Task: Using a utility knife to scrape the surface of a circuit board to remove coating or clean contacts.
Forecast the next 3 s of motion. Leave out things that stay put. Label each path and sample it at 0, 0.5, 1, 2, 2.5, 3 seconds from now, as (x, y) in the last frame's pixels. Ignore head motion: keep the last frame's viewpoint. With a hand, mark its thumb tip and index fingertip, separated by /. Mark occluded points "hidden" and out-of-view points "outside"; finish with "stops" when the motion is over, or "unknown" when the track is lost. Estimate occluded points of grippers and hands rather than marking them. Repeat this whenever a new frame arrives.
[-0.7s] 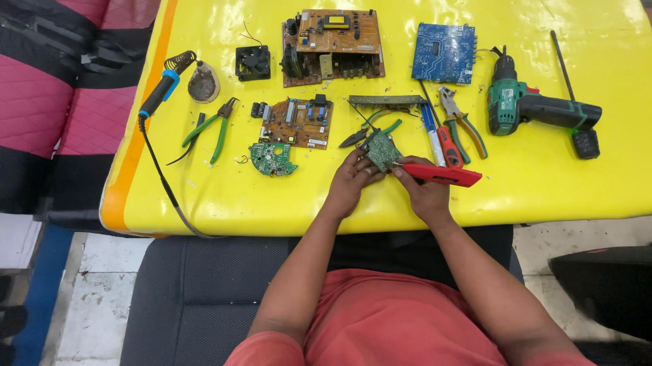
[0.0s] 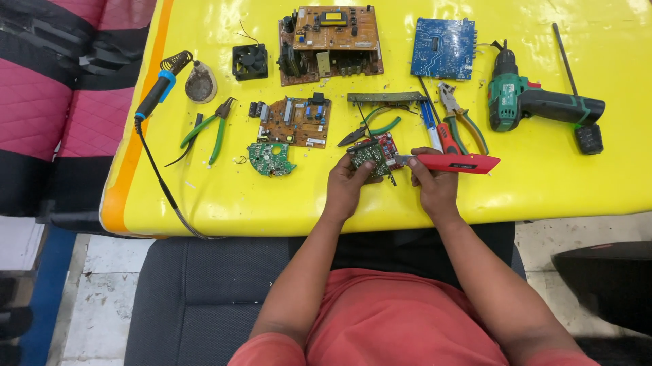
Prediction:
red utility knife: (454, 163) (456, 164) (454, 168) (453, 173) (441, 178) (446, 174)
small green circuit board with black wire: (370, 160) (386, 161) (387, 165) (375, 159) (382, 163) (383, 164)
left hand: (370, 163)/(369, 151) (381, 175)/(400, 173) (375, 180)/(379, 138) (370, 164)/(365, 145) (376, 166)/(380, 138) (379, 168)/(385, 144)
right hand: (412, 159)/(414, 151) (412, 159)/(416, 147) (403, 167)/(413, 153) (405, 165)/(408, 153) (398, 171)/(400, 160) (401, 169)/(403, 161)

